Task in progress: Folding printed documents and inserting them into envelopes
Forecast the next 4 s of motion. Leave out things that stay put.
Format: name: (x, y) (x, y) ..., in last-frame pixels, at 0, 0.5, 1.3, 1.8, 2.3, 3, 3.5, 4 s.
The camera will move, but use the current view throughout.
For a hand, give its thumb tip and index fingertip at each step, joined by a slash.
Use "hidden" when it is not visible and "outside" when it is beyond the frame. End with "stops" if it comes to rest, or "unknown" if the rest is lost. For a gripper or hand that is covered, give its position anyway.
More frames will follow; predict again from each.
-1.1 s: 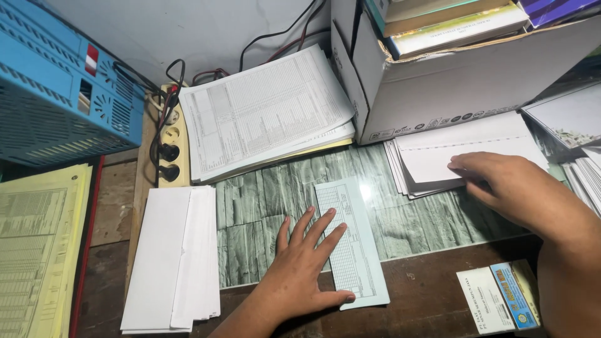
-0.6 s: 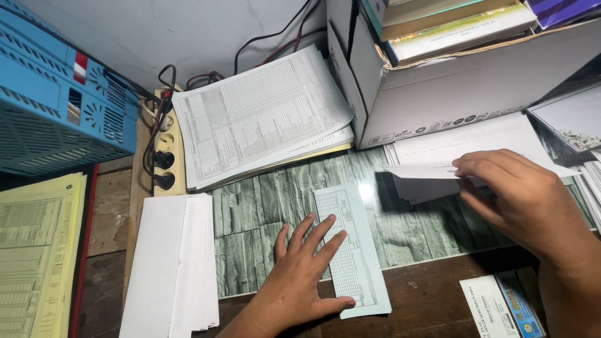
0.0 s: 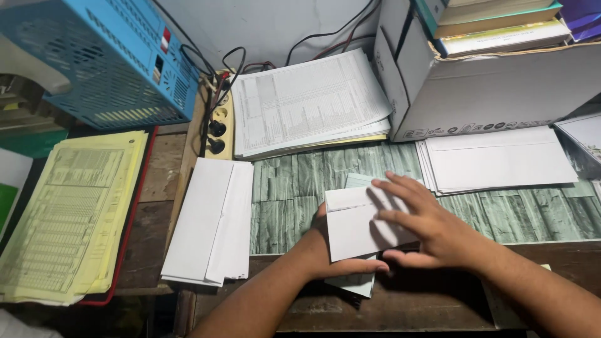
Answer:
white envelope: (385, 221) (401, 210) (356, 195) (352, 209) (357, 202) (364, 195) (370, 195) (336, 191)
folded light blue printed document: (360, 263) (361, 258) (407, 268) stops
left hand: (389, 270)/(361, 197) (379, 287)/(365, 233) (322, 193)/(326, 178) (360, 231)/(358, 218) (351, 215)/(348, 201) (339, 213)/(323, 162) (361, 225)/(332, 162) (329, 213)/(315, 161)
right hand: (383, 251)/(376, 216) (413, 222)/(406, 178) (367, 215)/(373, 176) (369, 224)/(365, 179) (375, 225)/(364, 186) (376, 212)/(373, 201) (369, 212)/(369, 207) (396, 189)/(377, 181)

